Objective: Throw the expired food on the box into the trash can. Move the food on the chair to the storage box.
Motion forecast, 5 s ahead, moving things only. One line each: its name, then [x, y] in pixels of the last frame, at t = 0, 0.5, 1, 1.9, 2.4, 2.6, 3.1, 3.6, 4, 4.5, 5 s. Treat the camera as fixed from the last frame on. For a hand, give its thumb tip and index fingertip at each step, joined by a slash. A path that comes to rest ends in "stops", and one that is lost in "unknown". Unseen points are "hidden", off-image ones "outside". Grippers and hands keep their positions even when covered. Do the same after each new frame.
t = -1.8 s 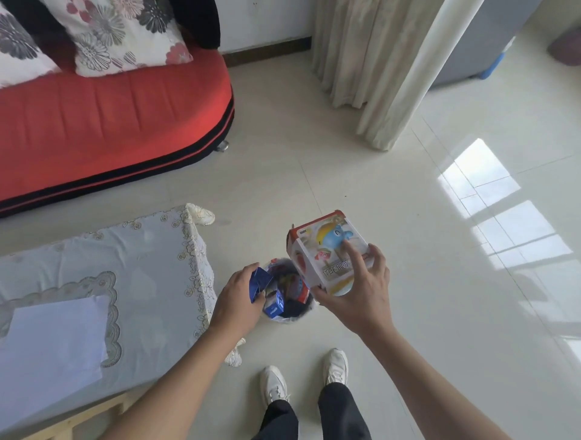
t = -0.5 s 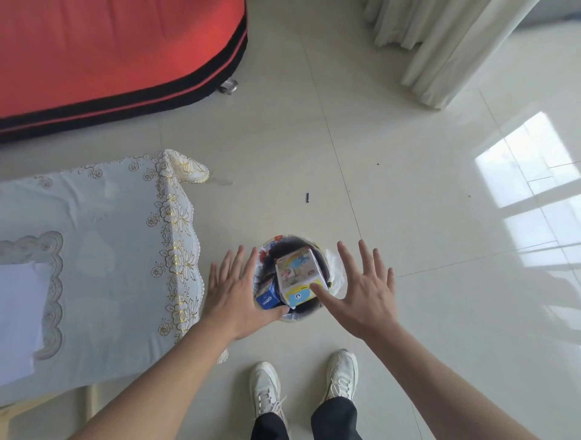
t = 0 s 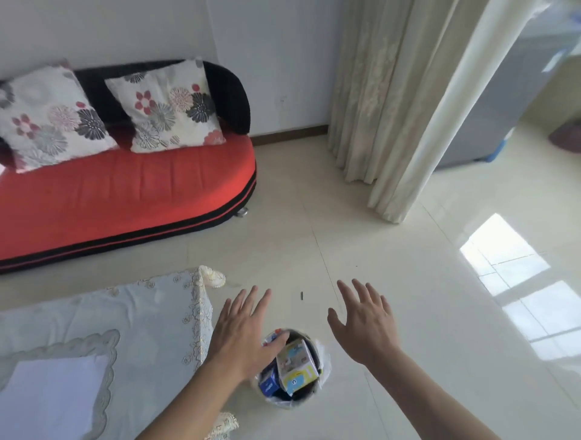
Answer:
left hand: [287, 326]/[268, 282] [367, 279]/[340, 229] [521, 382]/[501, 280] unknown
right hand: [330, 306]/[341, 277] [437, 293]/[455, 246] outside unknown

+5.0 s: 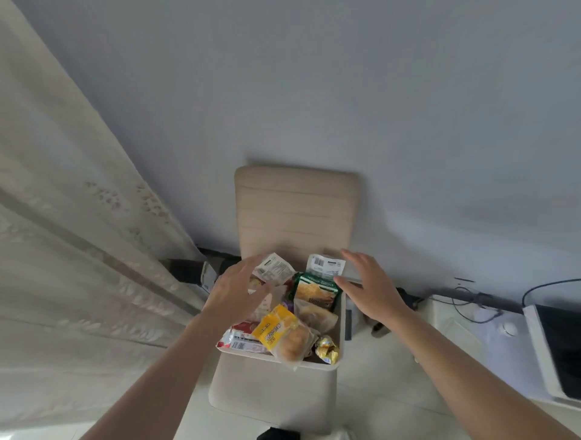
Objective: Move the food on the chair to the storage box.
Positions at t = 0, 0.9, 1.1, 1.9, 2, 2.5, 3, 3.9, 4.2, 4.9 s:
white and yellow pouch with brown nut picture: [276, 271] [276, 271] [276, 271] [285, 263] [284, 259] [284, 229] [356, 250] hidden hidden hidden
white and orange snack pouch: [325, 268] [325, 268] [325, 268] [323, 262] [325, 258] [350, 228] [456, 290] hidden hidden hidden
left hand: [272, 279]/[264, 251] [268, 271]/[276, 257] [272, 272]/[279, 256] [279, 268]/[287, 253] [278, 264]/[285, 249] [274, 236]/[278, 213] [338, 256]/[353, 226] unknown
right hand: [335, 276]/[340, 249] [325, 282]/[327, 267] [325, 279]/[324, 267] [325, 266]/[321, 256] [326, 261]/[322, 250] [355, 226]/[353, 212] [475, 293]/[479, 272] unknown

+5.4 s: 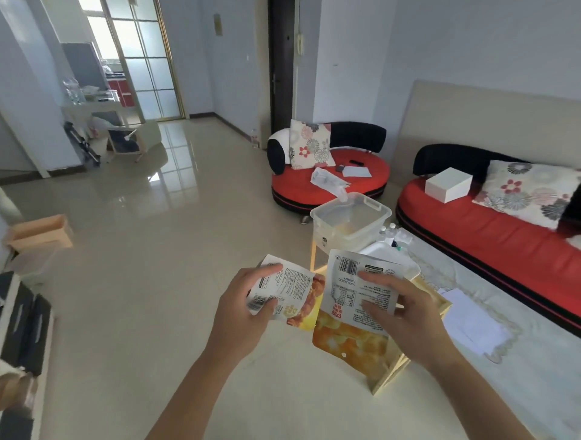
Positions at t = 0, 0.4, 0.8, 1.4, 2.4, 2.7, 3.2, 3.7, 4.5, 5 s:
white and yellow pouch with brown nut picture: [289, 293] [292, 266] [310, 213] [332, 201] [334, 220] [330, 222] [330, 222] [330, 222] hidden hidden
white and orange snack pouch: [358, 311] [350, 274] [355, 233] [365, 219] [355, 241] [345, 238] [345, 238] [345, 238] hidden hidden
left hand: [271, 302]/[279, 270] [278, 262]/[284, 236] [302, 204]/[306, 184] [326, 189]/[331, 173] [331, 201]/[339, 191] [334, 203]/[340, 191] [344, 202]/[352, 193] [383, 230]/[404, 222] outside unknown
right hand: [364, 306]/[363, 280] [351, 257]/[350, 236] [358, 210]/[358, 192] [367, 195]/[369, 181] [355, 212]/[364, 205] [350, 215]/[369, 212] [352, 205]/[372, 203] [397, 243]/[429, 252] outside unknown

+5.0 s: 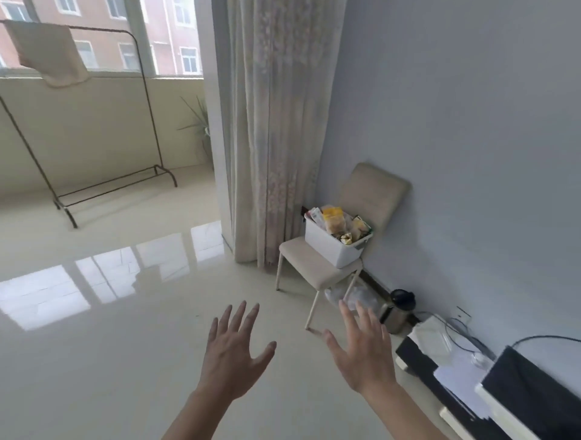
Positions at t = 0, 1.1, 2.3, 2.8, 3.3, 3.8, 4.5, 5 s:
red and white biscuit pack: [316, 218] [316, 218] [316, 218] [316, 218] [316, 218] [319, 217] [336, 181] [350, 168]
bun in yellow and clear bag: [334, 220] [334, 220] [334, 220] [334, 220] [334, 220] [334, 220] [353, 186] [363, 165]
left hand: [272, 341]/[256, 299] [302, 204]/[297, 191] [316, 191]/[321, 181] [319, 208]/[323, 202] [318, 217]/[323, 212] [319, 217]/[323, 214] [332, 182]/[337, 173] [343, 169]/[350, 161]
right hand: [329, 329]/[342, 299] [334, 208]/[347, 203] [329, 197]/[346, 198] [326, 214]/[343, 211] [324, 221]/[342, 217] [326, 225]/[342, 218] [343, 192]/[361, 182] [351, 171]/[371, 160]

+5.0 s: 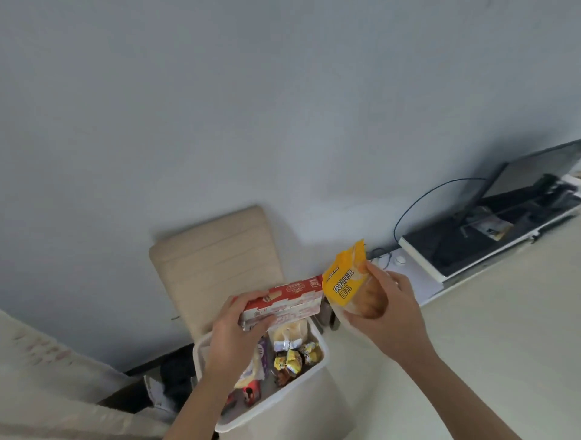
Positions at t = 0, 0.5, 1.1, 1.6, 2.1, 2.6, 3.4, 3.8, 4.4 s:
red and white biscuit pack: [282, 303] [447, 334] outside outside outside outside outside hidden hidden
bun in yellow and clear bag: [355, 286] outside outside hidden hidden hidden hidden hidden hidden
left hand: [270, 320]/[267, 295] [428, 345]/[434, 318] outside outside outside outside outside unknown
right hand: [341, 318]/[365, 264] [562, 405]/outside outside unknown

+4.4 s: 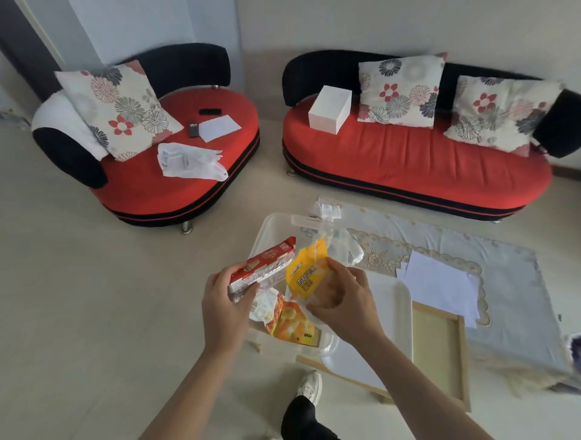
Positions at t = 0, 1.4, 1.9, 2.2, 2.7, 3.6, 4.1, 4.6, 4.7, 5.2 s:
red and white biscuit pack: [262, 268] hidden [321, 335] [321, 335] hidden hidden hidden hidden hidden hidden
bun in yellow and clear bag: [315, 276] [317, 325] [317, 325] [317, 325] hidden hidden hidden hidden hidden hidden
left hand: [257, 287]/[246, 265] [338, 308]/[330, 263] outside/[534, 414] outside unknown
right hand: [306, 307]/[327, 259] [366, 311]/[394, 282] outside unknown

